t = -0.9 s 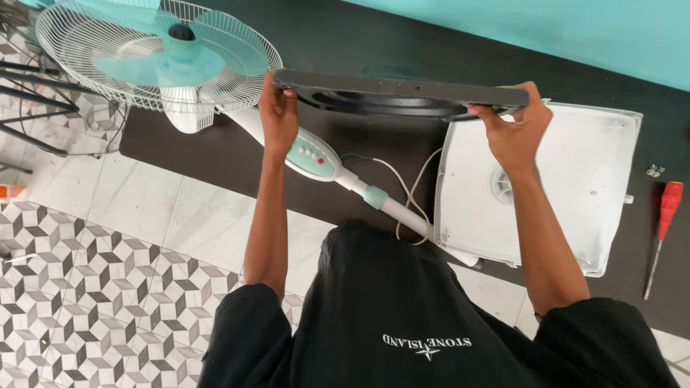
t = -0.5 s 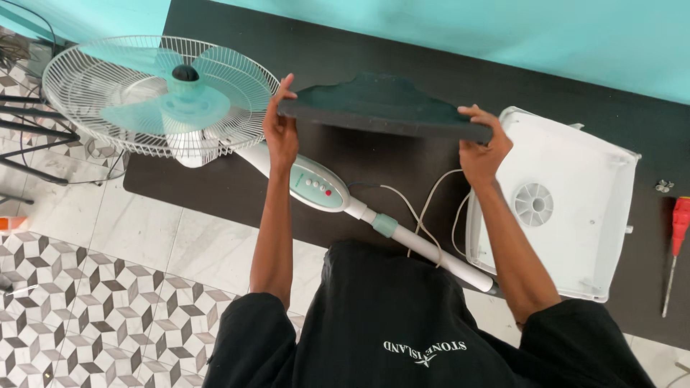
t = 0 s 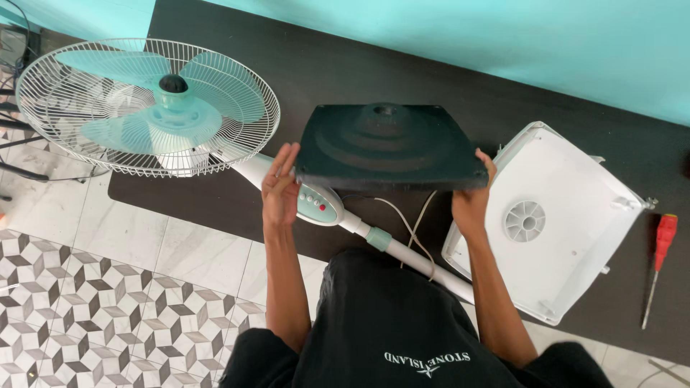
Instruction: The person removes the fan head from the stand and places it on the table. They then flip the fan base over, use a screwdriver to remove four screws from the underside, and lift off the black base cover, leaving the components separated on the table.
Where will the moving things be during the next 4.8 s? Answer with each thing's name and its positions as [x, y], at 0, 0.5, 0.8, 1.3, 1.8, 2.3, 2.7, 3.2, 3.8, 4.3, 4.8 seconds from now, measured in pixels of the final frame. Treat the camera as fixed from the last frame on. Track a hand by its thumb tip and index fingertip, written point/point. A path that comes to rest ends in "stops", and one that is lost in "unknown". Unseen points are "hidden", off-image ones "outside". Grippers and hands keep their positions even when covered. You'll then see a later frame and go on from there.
black square base plate: [387, 143] [382, 143] [378, 117] [378, 107] [351, 101] stops
white square plastic fan base: [539, 222] [539, 222] [539, 222] [539, 222] [539, 222] [528, 201] [529, 190] [494, 162] [424, 139] [373, 92] [357, 88]
white and teal pedestal fan: [232, 156] [232, 156] [232, 156] [232, 156] [232, 156] [232, 156] [232, 156] [232, 156] [243, 170] [240, 189] [238, 189]
left hand: [296, 175]/[292, 146] [305, 159]/[295, 153] [322, 136]/[306, 131] [334, 122]/[311, 124] [340, 147]/[313, 128] [458, 207]/[432, 183] [445, 201]/[438, 173] [361, 183]/[347, 157] [278, 205]/[299, 155] [283, 222]/[300, 176] [282, 225]/[298, 178]
right hand: [457, 178]/[475, 154] [456, 183]/[452, 162] [430, 159]/[440, 150] [423, 150]/[432, 151] [407, 165]/[418, 148] [549, 274]/[577, 287] [550, 269]/[562, 250] [543, 247]/[539, 225] [480, 222]/[479, 201] [424, 172]/[431, 151] [383, 183]/[389, 157]

